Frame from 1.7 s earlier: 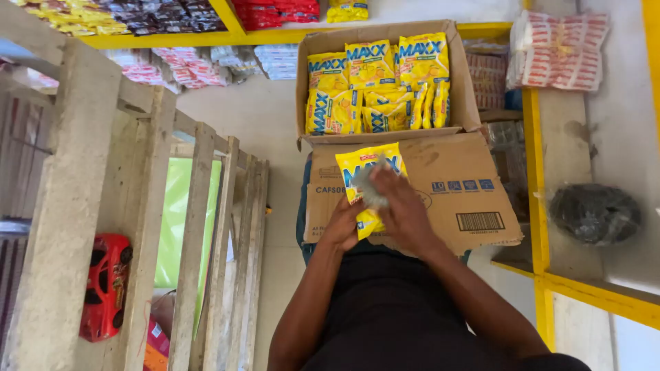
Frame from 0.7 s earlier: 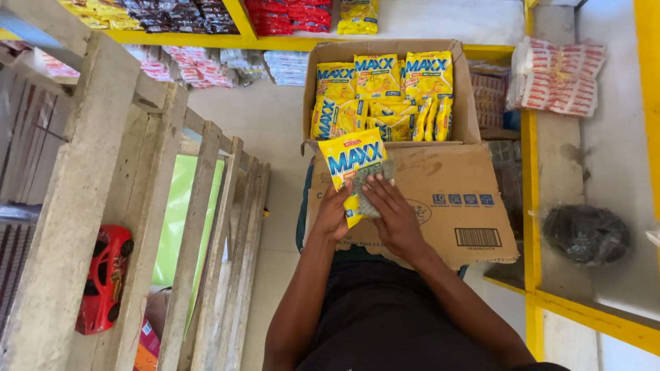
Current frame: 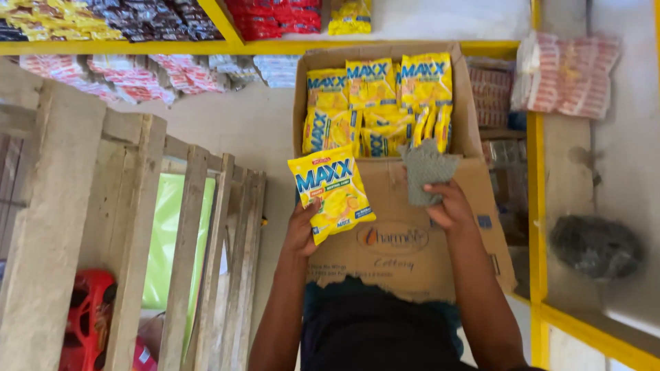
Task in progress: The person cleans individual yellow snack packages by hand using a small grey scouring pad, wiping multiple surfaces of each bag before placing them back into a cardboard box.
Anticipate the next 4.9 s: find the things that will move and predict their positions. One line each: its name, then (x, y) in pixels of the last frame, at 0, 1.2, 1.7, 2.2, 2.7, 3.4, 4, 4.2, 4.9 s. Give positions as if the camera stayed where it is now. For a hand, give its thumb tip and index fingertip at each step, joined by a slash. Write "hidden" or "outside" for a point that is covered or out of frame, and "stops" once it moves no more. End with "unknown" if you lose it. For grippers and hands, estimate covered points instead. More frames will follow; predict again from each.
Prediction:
yellow MAXX candy bag: (332, 192) (357, 31) (354, 7) outside outside outside stops
small grey scouring pad: (428, 173) hidden hidden hidden (414, 206) (407, 190) (411, 195) (409, 199) (422, 195)
left hand: (318, 200)/(323, 186) (346, 10)/(345, 1) outside (377, 9)/outside (414, 191)/(409, 170) (398, 184)/(389, 182) (400, 187)/(393, 181) (399, 189)/(394, 180) (370, 133)/(369, 131)

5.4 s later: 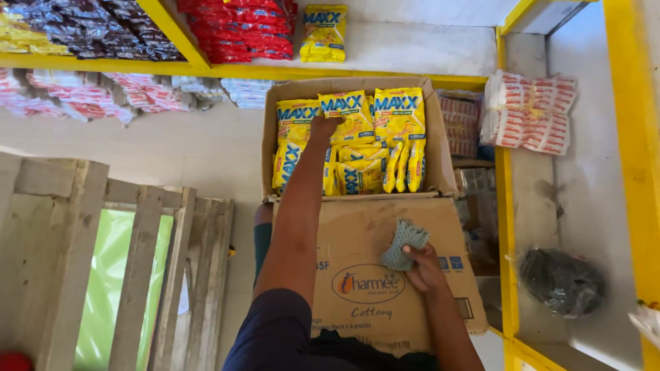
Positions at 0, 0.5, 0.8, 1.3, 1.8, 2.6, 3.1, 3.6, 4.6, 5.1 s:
yellow MAXX candy bag: (346, 115) (331, 174) outside outside outside outside outside outside outside outside
small grey scouring pad: (404, 245) (412, 242) (412, 260) (341, 314) (347, 307) (347, 311) (342, 301) (334, 290) (342, 309) (386, 254)
left hand: (343, 118)/(329, 119) (316, 146)/(315, 131) (312, 255)/(324, 243) (327, 273)/(345, 268) (302, 279)/(331, 267) (316, 281)/(344, 272) (323, 280)/(347, 275) (298, 280)/(324, 272) (336, 275)/(349, 255) (329, 288)/(340, 265)
right hand: (406, 246)/(402, 230) (420, 239)/(415, 228) (417, 261)/(416, 259) (354, 331)/(340, 309) (367, 316)/(345, 303) (368, 322)/(353, 303) (362, 317)/(345, 294) (351, 303)/(335, 283) (353, 321)/(343, 300) (388, 266)/(388, 244)

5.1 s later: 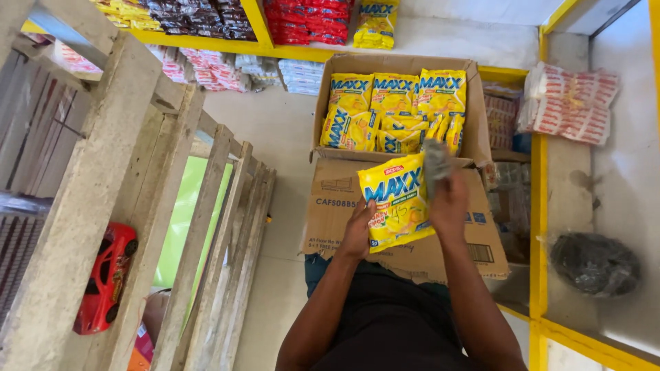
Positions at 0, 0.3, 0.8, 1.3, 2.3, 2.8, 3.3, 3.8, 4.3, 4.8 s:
yellow MAXX candy bag: (397, 202) (406, 195) (406, 201) (405, 213) (398, 197) (402, 200) (400, 200) (410, 223) (402, 204) (378, 196)
small grey scouring pad: (436, 165) (383, 202) (378, 201) (426, 176) (390, 203) (395, 199) (391, 203) (428, 172) (393, 204) (376, 231)
left hand: (373, 204)/(383, 188) (393, 215)/(390, 188) (392, 224)/(391, 199) (394, 236)/(401, 201) (401, 227)/(397, 196) (397, 225)/(395, 190) (393, 219)/(396, 192) (400, 245)/(407, 199) (395, 220)/(398, 192) (356, 205)/(374, 192)
right hand: (437, 177)/(440, 155) (400, 215)/(394, 192) (387, 212)/(372, 188) (430, 190)/(426, 177) (403, 217)/(401, 192) (408, 214)/(409, 190) (401, 221)/(399, 193) (432, 183)/(437, 161) (404, 221)/(398, 200) (386, 244)/(368, 230)

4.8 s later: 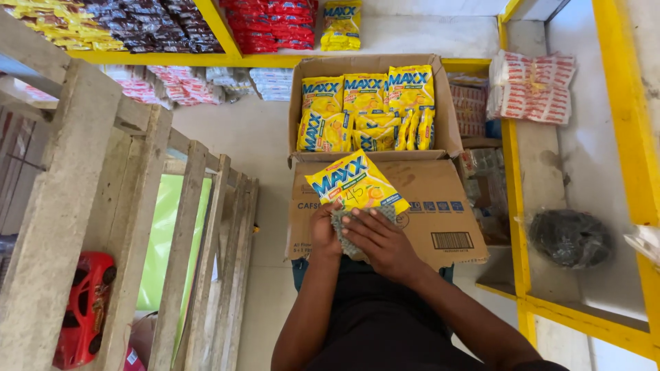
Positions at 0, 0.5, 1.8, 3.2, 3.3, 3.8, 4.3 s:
yellow MAXX candy bag: (357, 194) (347, 197) (378, 217) (375, 202) (367, 198) (350, 196) (350, 197)
small grey scouring pad: (356, 229) (374, 196) (381, 170) (369, 213) (367, 217) (371, 204) (378, 195)
left hand: (337, 204)/(353, 190) (338, 205)/(348, 184) (360, 211)/(374, 205) (363, 211)/(369, 193) (352, 209)/(361, 194) (337, 206)/(352, 187) (341, 208)/(350, 186)
right hand: (367, 241)/(347, 229) (385, 212)/(371, 194) (390, 181)/(386, 160) (378, 227)/(363, 208) (376, 235)/(358, 220) (386, 215)/(366, 203) (394, 207)/(380, 193)

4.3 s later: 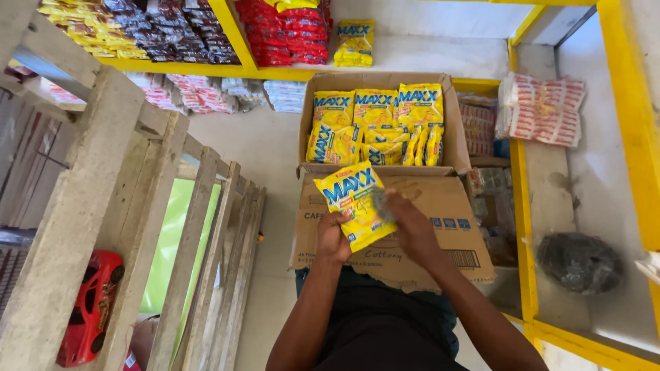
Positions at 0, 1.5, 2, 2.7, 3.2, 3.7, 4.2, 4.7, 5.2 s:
yellow MAXX candy bag: (356, 205) (389, 236) (383, 221) (396, 230) (387, 218) (384, 215) (376, 220) (385, 222) (386, 218)
small grey scouring pad: (384, 204) (387, 186) (388, 198) (392, 190) (437, 180) (372, 208) (416, 187) (374, 204) (375, 216)
left hand: (346, 215)/(356, 194) (381, 253)/(391, 222) (380, 239)/(382, 200) (384, 251)/(394, 213) (371, 239)/(382, 205) (372, 235)/(376, 200) (363, 240)/(370, 206) (375, 238)/(379, 203) (373, 231)/(379, 203)
right hand: (400, 216)/(386, 201) (404, 197)/(394, 177) (399, 216)/(398, 190) (406, 205)/(390, 183) (437, 194)/(434, 195) (383, 215)/(367, 198) (418, 198)/(414, 182) (385, 214)/(372, 196) (390, 226)/(376, 208)

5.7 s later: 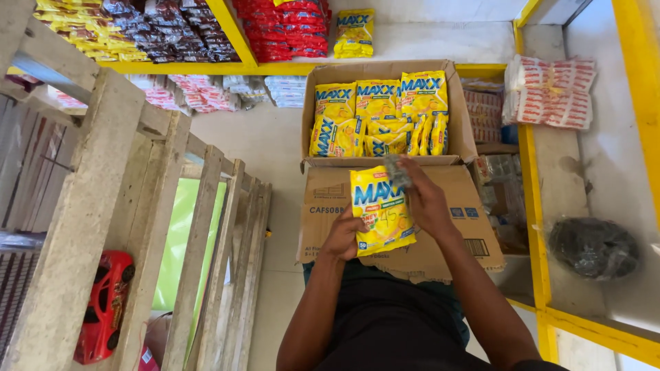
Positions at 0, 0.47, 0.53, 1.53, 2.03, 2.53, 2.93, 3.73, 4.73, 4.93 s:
yellow MAXX candy bag: (382, 209) (377, 195) (376, 197) (384, 211) (385, 215) (364, 194) (357, 193) (358, 199) (376, 213) (363, 204)
small grey scouring pad: (397, 171) (379, 214) (379, 211) (396, 178) (375, 175) (380, 206) (386, 199) (399, 190) (408, 186) (385, 215)
left hand: (366, 230)/(376, 195) (361, 215)/(366, 190) (361, 215)/(366, 189) (374, 234)/(381, 192) (374, 236)/(382, 198) (356, 213)/(359, 187) (347, 209)/(353, 182) (346, 219)/(350, 192) (360, 231)/(366, 204) (352, 220)/(361, 199)
right hand: (411, 187)/(400, 164) (390, 225)/(378, 205) (387, 226)/(372, 205) (407, 194)/(396, 171) (396, 189)/(378, 167) (391, 223)/(380, 201) (396, 217)/(383, 198) (409, 208)/(402, 186) (409, 195)/(402, 181) (398, 227)/(385, 206)

